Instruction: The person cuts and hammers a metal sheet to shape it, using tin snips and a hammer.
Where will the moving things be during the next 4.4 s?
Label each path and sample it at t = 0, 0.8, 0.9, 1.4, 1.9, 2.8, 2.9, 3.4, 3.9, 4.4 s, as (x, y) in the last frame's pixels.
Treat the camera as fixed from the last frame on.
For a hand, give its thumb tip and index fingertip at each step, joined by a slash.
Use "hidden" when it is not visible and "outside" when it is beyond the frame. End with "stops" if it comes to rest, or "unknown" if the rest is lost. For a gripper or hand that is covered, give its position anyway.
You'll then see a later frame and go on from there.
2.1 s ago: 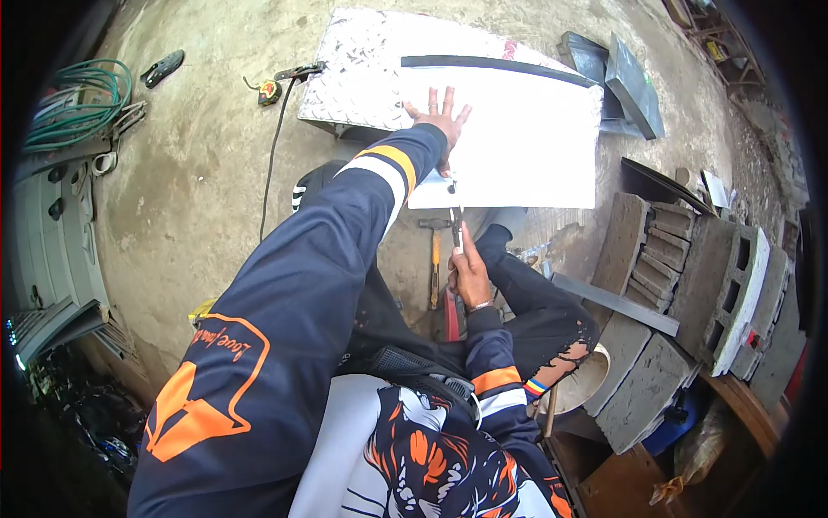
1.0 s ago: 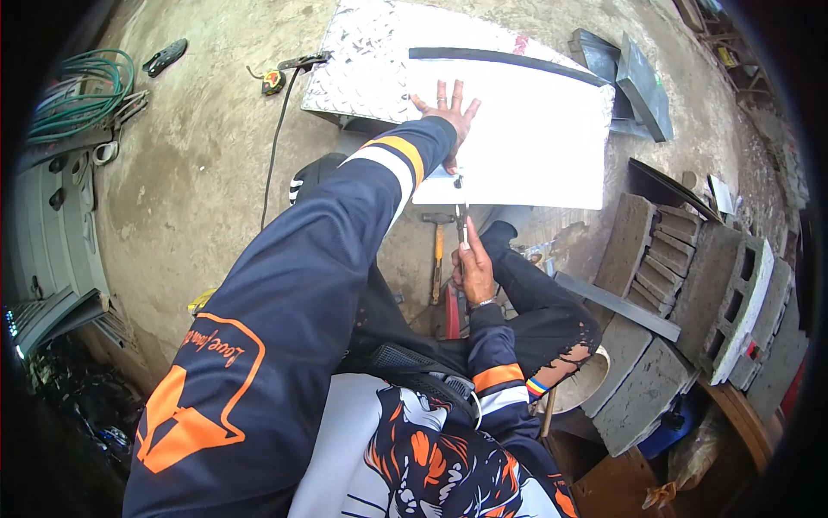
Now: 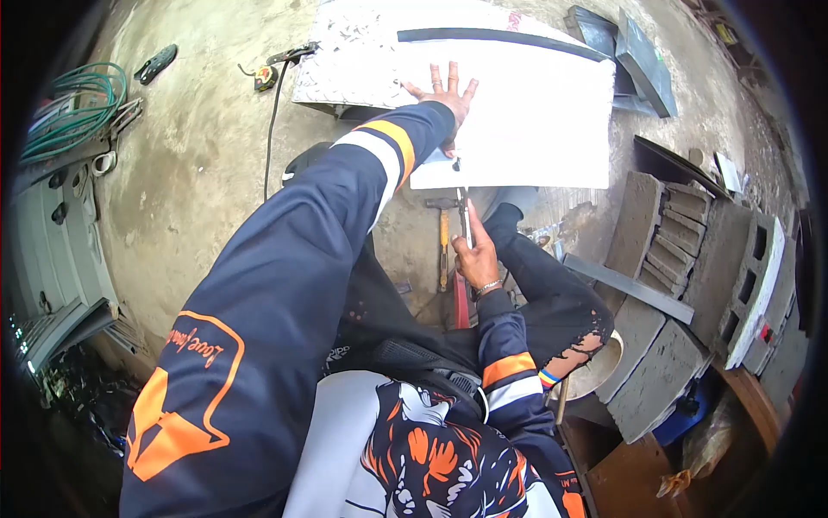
right hand: (459, 235)/(472, 200) (466, 236)/(478, 205) (468, 236)/(479, 206) (466, 233)/(478, 204) (478, 229)/(479, 201) (458, 240)/(473, 204) (462, 241)/(474, 205) (466, 236)/(479, 205) stops

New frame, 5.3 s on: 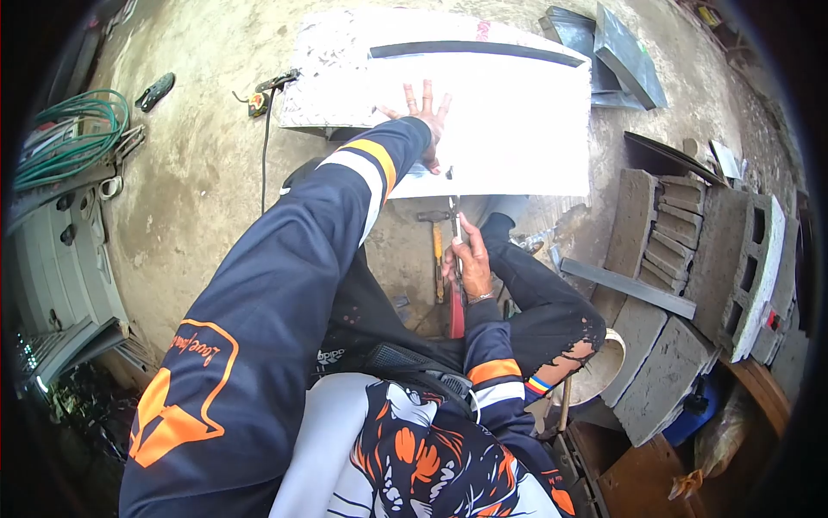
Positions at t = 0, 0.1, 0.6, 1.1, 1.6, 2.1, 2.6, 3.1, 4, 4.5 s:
right hand: (455, 243)/(462, 215) (455, 243)/(463, 214) (454, 234)/(459, 206) (442, 246)/(460, 212) (452, 250)/(465, 214) (455, 249)/(467, 215) (462, 241)/(467, 211) (455, 223)/(461, 206) (451, 245)/(464, 215) (458, 239)/(463, 211)

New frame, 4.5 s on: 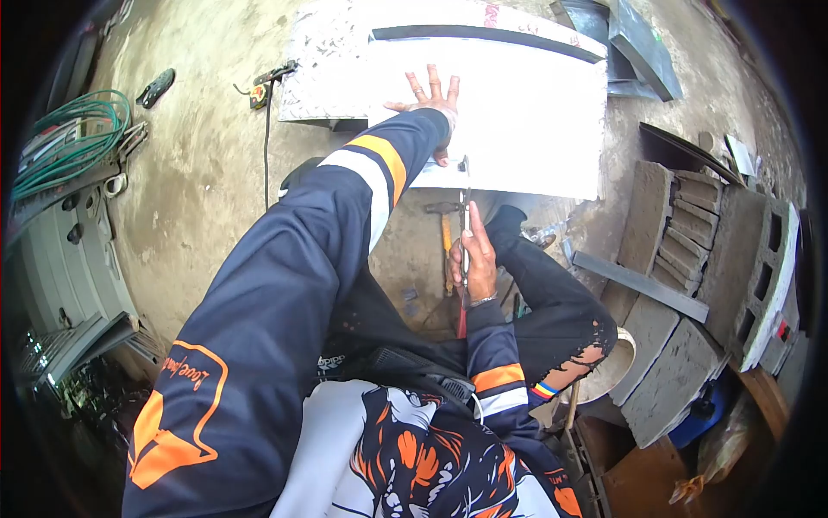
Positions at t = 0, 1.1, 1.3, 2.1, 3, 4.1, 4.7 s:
metal tin snips: (466, 219) (466, 222) (469, 227) (472, 221) (469, 212) (481, 209) (481, 211)
left hand: (446, 160)/(452, 76) (442, 162)/(454, 75) (435, 155)/(450, 76) (461, 159)/(454, 78) (460, 164)/(458, 86) (433, 173)/(439, 154) (460, 159)/(479, 83)
right hand: (465, 236)/(471, 207) (461, 253)/(475, 216) (463, 261)/(476, 223) (474, 239)/(478, 211) (457, 238)/(476, 204) (468, 234)/(485, 197) (481, 228)/(485, 198)

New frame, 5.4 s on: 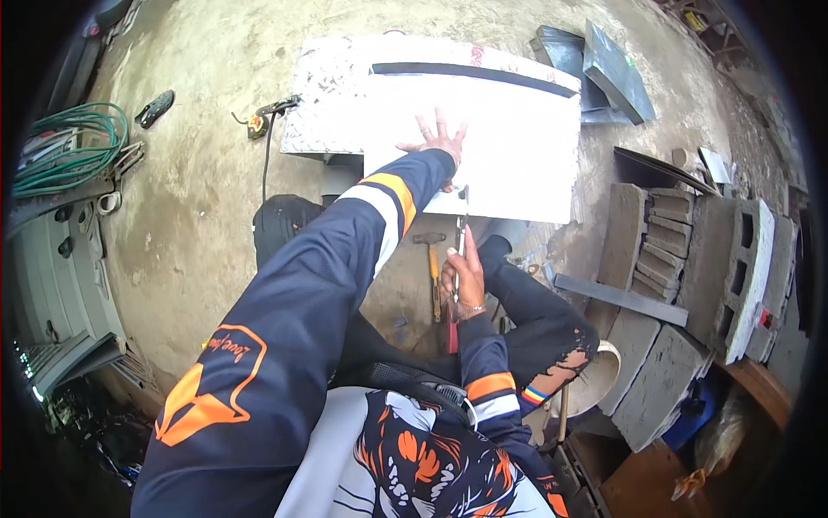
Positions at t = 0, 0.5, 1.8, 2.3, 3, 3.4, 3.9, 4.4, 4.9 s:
metal tin snips: (461, 238) (471, 238) stops
left hand: (449, 193)/(465, 122) (448, 190)/(466, 122) (464, 190)/(465, 115) (467, 192)/(463, 117) (466, 192)/(457, 116) (470, 191)/(458, 115) (470, 187)/(462, 116) (459, 208)/(461, 153) (426, 202)/(448, 187)
right hand: (453, 256)/(465, 230) (463, 259)/(476, 231) (472, 241)/(477, 223) (466, 267)/(481, 235) (474, 254)/(484, 227) (486, 253)/(488, 225) (487, 235)/(489, 218) (463, 251)/(481, 226) (470, 263)/(488, 227)

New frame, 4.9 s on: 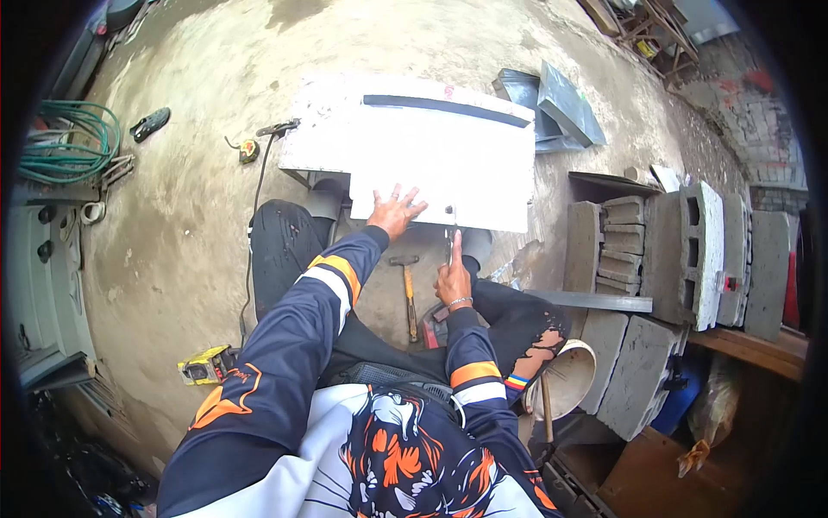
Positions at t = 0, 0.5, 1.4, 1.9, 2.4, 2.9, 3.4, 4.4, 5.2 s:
metal tin snips: (452, 243) (458, 240) (474, 227) (465, 243) (462, 239) (468, 236) (474, 234) (455, 240) (462, 242)
left hand: (406, 215)/(425, 202) (407, 214)/(424, 201) (419, 209)/(430, 200) (405, 213)/(421, 203) (407, 214)/(421, 203) (429, 215)/(427, 203) (427, 218)/(424, 210) (465, 242)/(447, 246) (434, 221)/(437, 205)
right hand: (446, 266)/(460, 233) (451, 256)/(462, 244) (468, 248)/(477, 254) (458, 263)/(466, 264) (454, 255)/(466, 251) (459, 261)/(467, 261) (465, 257)/(471, 258) (442, 264)/(457, 248) (457, 264)/(474, 236)

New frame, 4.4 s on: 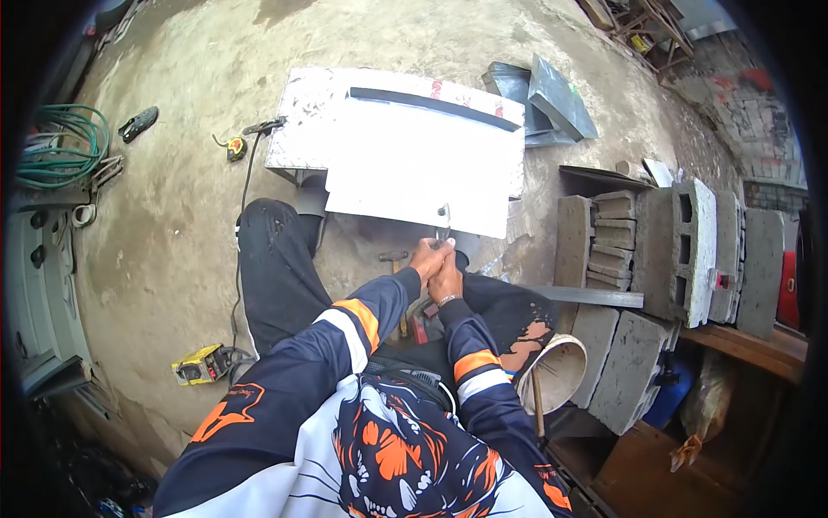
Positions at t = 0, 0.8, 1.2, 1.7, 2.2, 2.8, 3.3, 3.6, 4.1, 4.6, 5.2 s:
metal tin snips: (442, 237) (450, 238) (451, 238) (455, 231) (454, 251) (450, 247) (451, 242) (453, 244) (458, 233) (457, 236) (451, 239)
left hand: (452, 239)/(435, 242) (421, 218)/(425, 202) (416, 214)/(422, 204) (447, 252)/(465, 241) (460, 263)/(465, 256) (458, 270)/(464, 254) (457, 255)/(464, 247) (456, 259)/(463, 249) (468, 252)/(474, 242) (467, 253)/(474, 244) (433, 193)/(433, 164)
right hand: (430, 261)/(445, 245) (445, 260)/(462, 233) (446, 259)/(463, 232) (442, 260)/(449, 243) (443, 281)/(455, 267) (443, 286)/(461, 265) (448, 280)/(462, 248) (459, 275)/(465, 261) (463, 263)/(466, 253) (462, 267)/(464, 256) (443, 267)/(446, 265)

